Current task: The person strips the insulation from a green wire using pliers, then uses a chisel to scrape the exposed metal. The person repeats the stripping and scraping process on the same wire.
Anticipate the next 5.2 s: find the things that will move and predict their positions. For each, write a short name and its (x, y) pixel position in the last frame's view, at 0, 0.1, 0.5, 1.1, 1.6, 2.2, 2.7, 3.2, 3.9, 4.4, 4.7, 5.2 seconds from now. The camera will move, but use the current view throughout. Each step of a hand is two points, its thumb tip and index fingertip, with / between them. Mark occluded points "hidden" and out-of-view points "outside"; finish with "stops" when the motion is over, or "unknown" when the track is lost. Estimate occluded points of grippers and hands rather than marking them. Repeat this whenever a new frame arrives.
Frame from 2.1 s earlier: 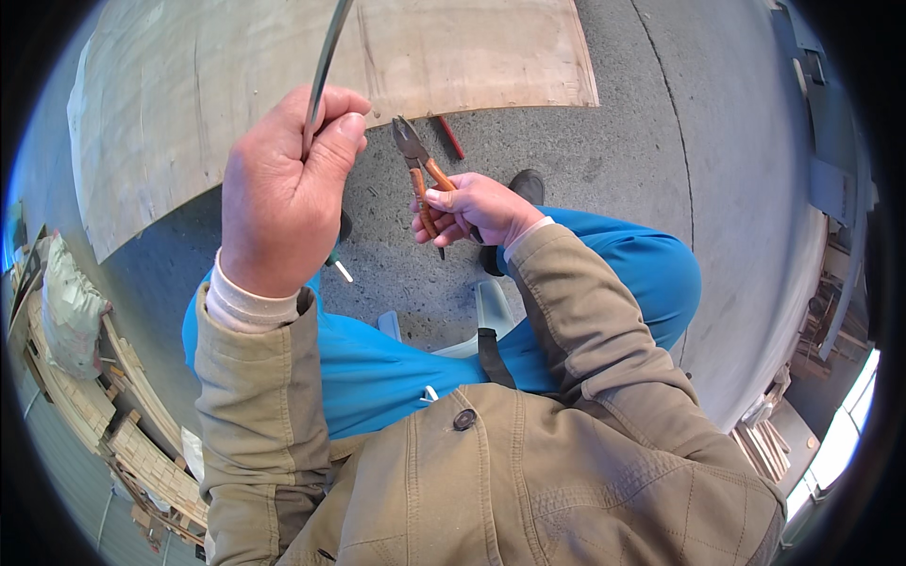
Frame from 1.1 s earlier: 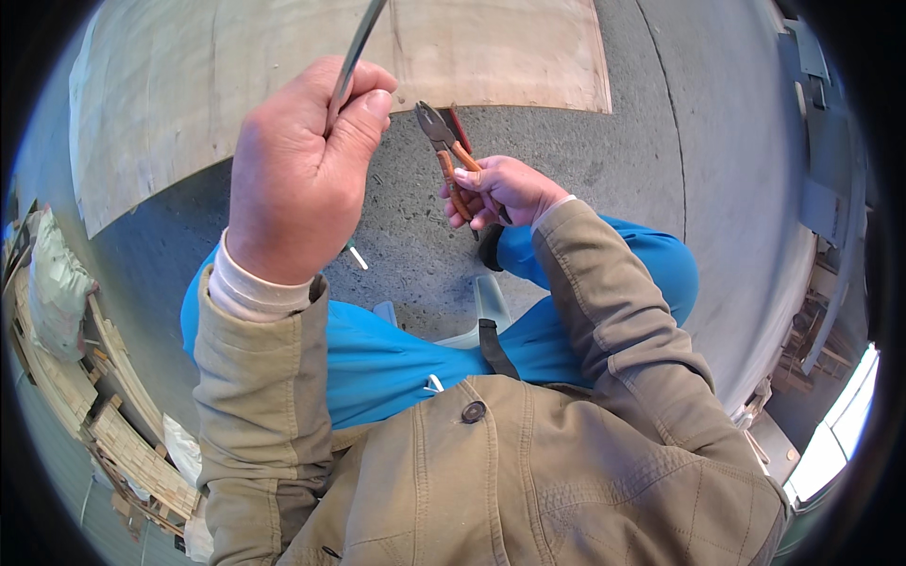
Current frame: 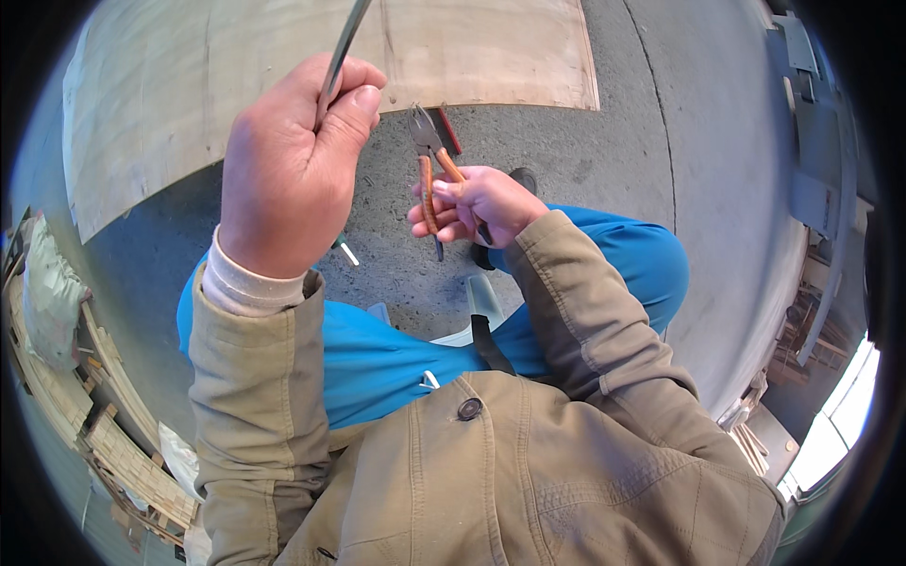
orange-handled pliers: (435, 164) (445, 174) (481, 139) (521, 85) (488, 71) (474, 72) (463, 69) (463, 67) (471, 68) (477, 82) (477, 83) (486, 74)
green T-handle hex key: (326, 96) (321, 95) (312, 92) (374, 144) (424, 133) (437, 123) (434, 119) (433, 117) (438, 116) (441, 119) (437, 118) (447, 117)
left hand: (366, 91)/(370, 85) (363, 87)/(368, 85) (349, 76)/(352, 81) (393, 121)/(403, 120) (447, 108)/(455, 108) (452, 92)/(467, 91) (447, 94)/(465, 87) (448, 91)/(465, 85) (454, 92)/(471, 86) (455, 95)/(474, 90) (455, 95)/(473, 92) (463, 92)/(480, 93)
right hand: (436, 181)/(422, 192) (447, 193)/(432, 200) (494, 179)/(481, 164) (569, 103)/(558, 88) (536, 64)/(532, 59) (516, 66)/(521, 67) (493, 52)/(493, 54) (497, 49)/(501, 49) (509, 52)/(514, 55) (521, 71)/(523, 68) (519, 77)/(521, 73) (535, 68)/(534, 68)

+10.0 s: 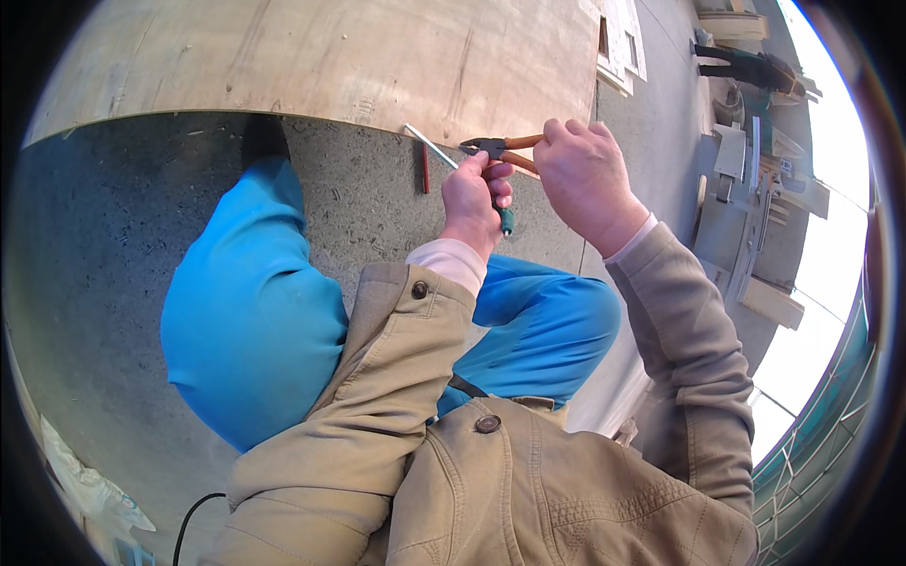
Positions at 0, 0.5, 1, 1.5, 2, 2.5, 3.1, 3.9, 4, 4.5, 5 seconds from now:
right hand: (552, 163)/(553, 163) (558, 161)/(555, 158) (554, 140)/(552, 130) (560, 144)/(554, 135) (558, 132)/(554, 125) (557, 127)/(552, 124) (544, 164)/(546, 160) (565, 172)/(566, 171) (563, 172)/(564, 170) (555, 176)/(555, 173) (568, 181)/(567, 179)

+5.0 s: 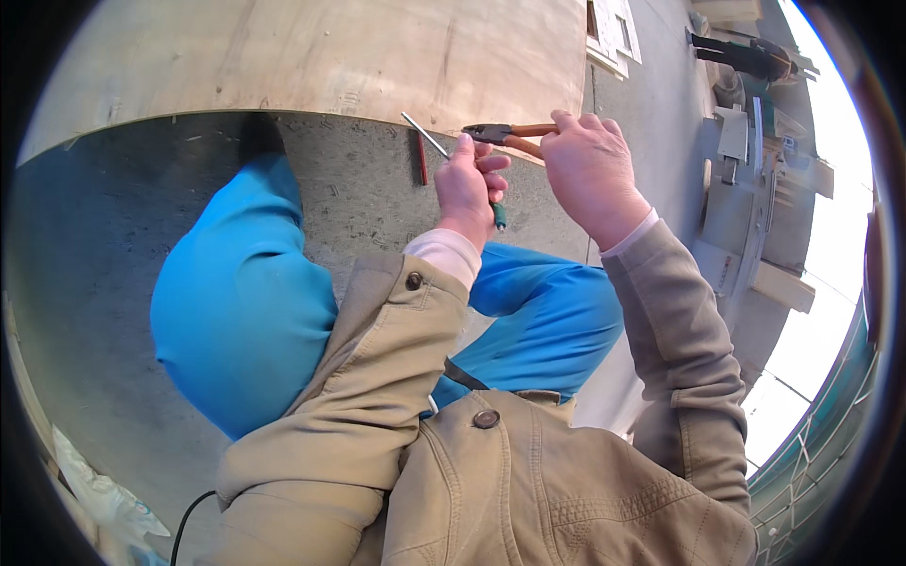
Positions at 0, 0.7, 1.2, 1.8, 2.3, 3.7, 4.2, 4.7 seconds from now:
orange-handled pliers: (517, 136) (535, 248) (513, 185) (539, 147) (490, 152) (513, 150) (519, 152) (512, 152)
green T-handle hex key: (449, 158) (313, 157) (333, 129) (382, 126) (375, 129) (377, 131) (379, 131) (409, 172)
left hand: (461, 139)/(486, 151) (350, 132)/(348, 137) (361, 97)/(364, 109) (416, 105)/(418, 116) (409, 109)/(411, 117) (408, 111)/(410, 120) (411, 111)/(411, 121) (422, 166)/(423, 180)
right hand: (561, 158)/(560, 157) (527, 282)/(538, 252) (494, 239)/(500, 209) (501, 200)/(545, 162) (477, 202)/(514, 159) (489, 204)/(530, 160) (492, 201)/(538, 160) (489, 200)/(522, 162)

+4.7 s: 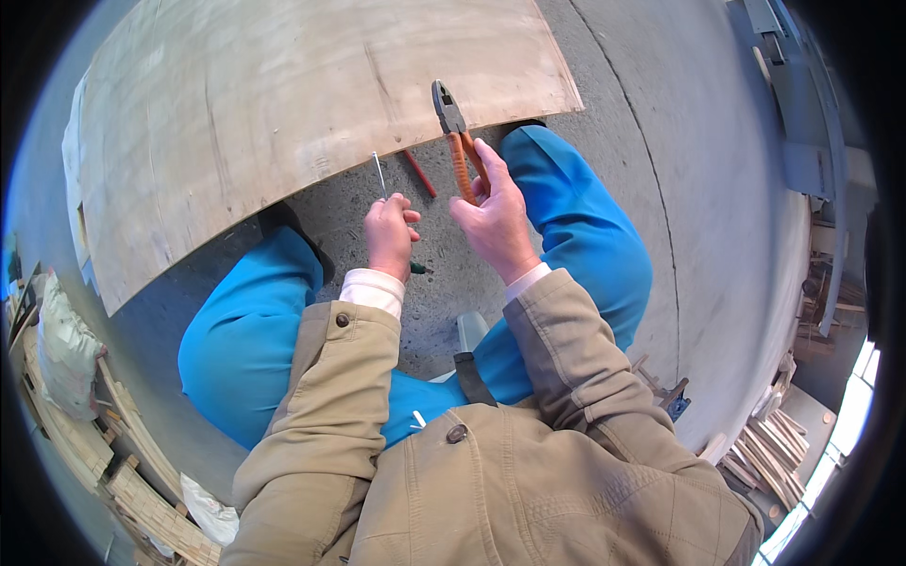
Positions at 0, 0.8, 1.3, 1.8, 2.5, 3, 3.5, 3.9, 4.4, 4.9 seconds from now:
orange-handled pliers: (459, 141) (437, 194) (433, 196) stops
green T-handle hex key: (386, 202) (382, 198) (372, 205) (370, 203) (370, 205) (368, 205) (368, 204) (367, 205) (327, 184) (237, 74)
left hand: (394, 192)/(407, 202) (388, 193)/(402, 194) (378, 200)/(392, 201) (378, 200)/(391, 202) (377, 199)/(390, 202) (376, 198)/(390, 202) (377, 198)/(389, 203) (375, 199)/(389, 204) (335, 176)/(349, 179) (243, 92)/(243, 93)
right hand: (456, 201)/(478, 145) (442, 239)/(424, 217) (439, 229)/(414, 213) (440, 233)/(415, 215) (439, 216)/(415, 214) (438, 215)/(413, 213) (428, 206)/(414, 216) (437, 201)/(412, 213) (439, 198)/(411, 218) (438, 202)/(412, 224)

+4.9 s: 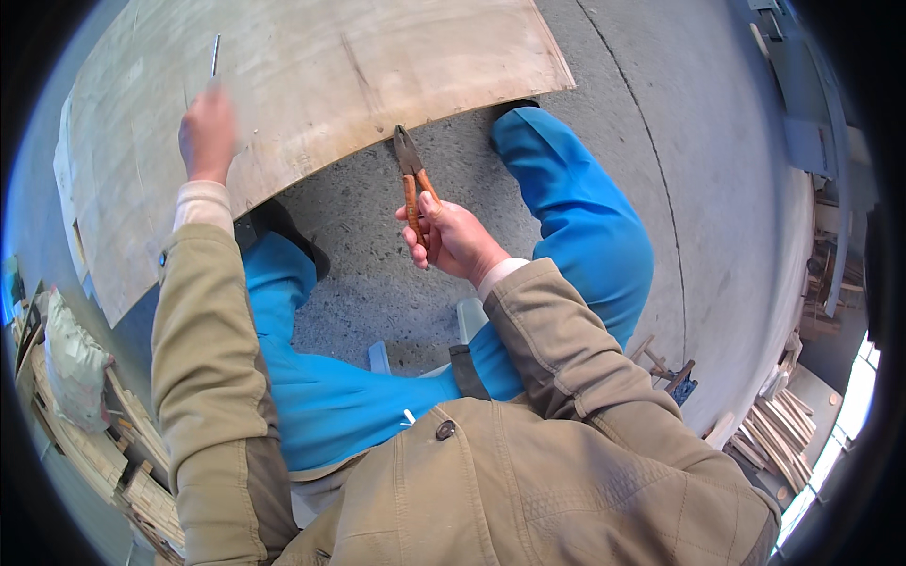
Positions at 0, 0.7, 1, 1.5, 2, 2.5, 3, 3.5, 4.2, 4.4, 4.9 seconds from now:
green T-handle hex key: (214, 78) (216, 116) stops
red chisel bar: hidden hidden hidden hidden hidden hidden (538, 175) (520, 73) (478, 71) (527, 59) (464, 101)
left hand: (222, 95)/(222, 95) (400, 201)/(416, 210) (409, 204)/(425, 200) (423, 209)/(435, 201) (405, 210)/(448, 219) (400, 204)/(441, 216) (419, 195)/(446, 204) (426, 199)/(443, 215) (433, 204)/(446, 220) stops
right hand: (426, 191)/(401, 216) (428, 186)/(399, 219) (451, 179)/(414, 206) (448, 165)/(446, 183) (416, 170)/(423, 164) (426, 211)/(425, 214) (490, 217)/(496, 201) (422, 98)/(431, 95) (377, 104)/(389, 100) (406, 87)/(413, 83) (386, 119)/(397, 109)

